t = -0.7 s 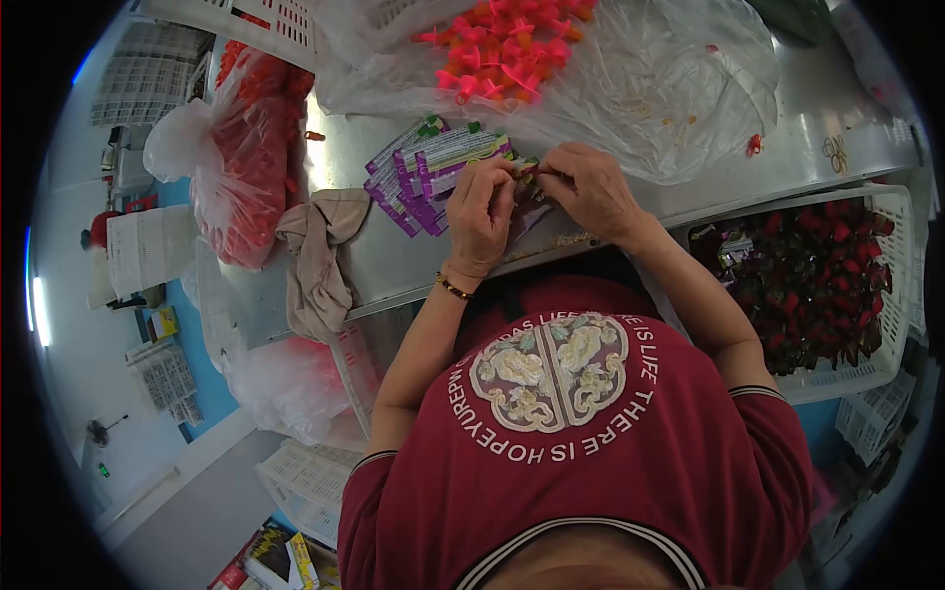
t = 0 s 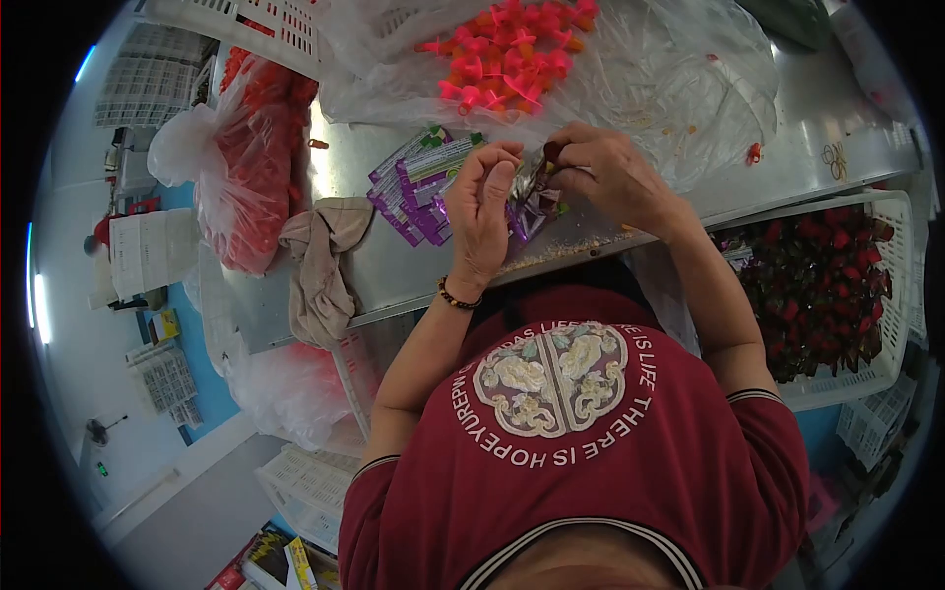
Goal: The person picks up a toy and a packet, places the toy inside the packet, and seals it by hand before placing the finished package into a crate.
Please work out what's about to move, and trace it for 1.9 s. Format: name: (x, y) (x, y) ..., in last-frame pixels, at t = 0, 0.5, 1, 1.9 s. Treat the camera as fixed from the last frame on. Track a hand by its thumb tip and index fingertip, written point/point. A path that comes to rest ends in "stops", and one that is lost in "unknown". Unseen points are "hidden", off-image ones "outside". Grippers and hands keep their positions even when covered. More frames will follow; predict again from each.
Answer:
purple and green foil packet: (534, 195) (531, 194) (542, 192) (542, 167)
left hand: (511, 163)/(514, 163) (484, 138)/(496, 125) (532, 162)/(545, 158) (529, 155)/(530, 147)
right hand: (560, 180)/(563, 172) (580, 162)/(574, 153) (567, 171)/(556, 154) (542, 129)/(545, 124)

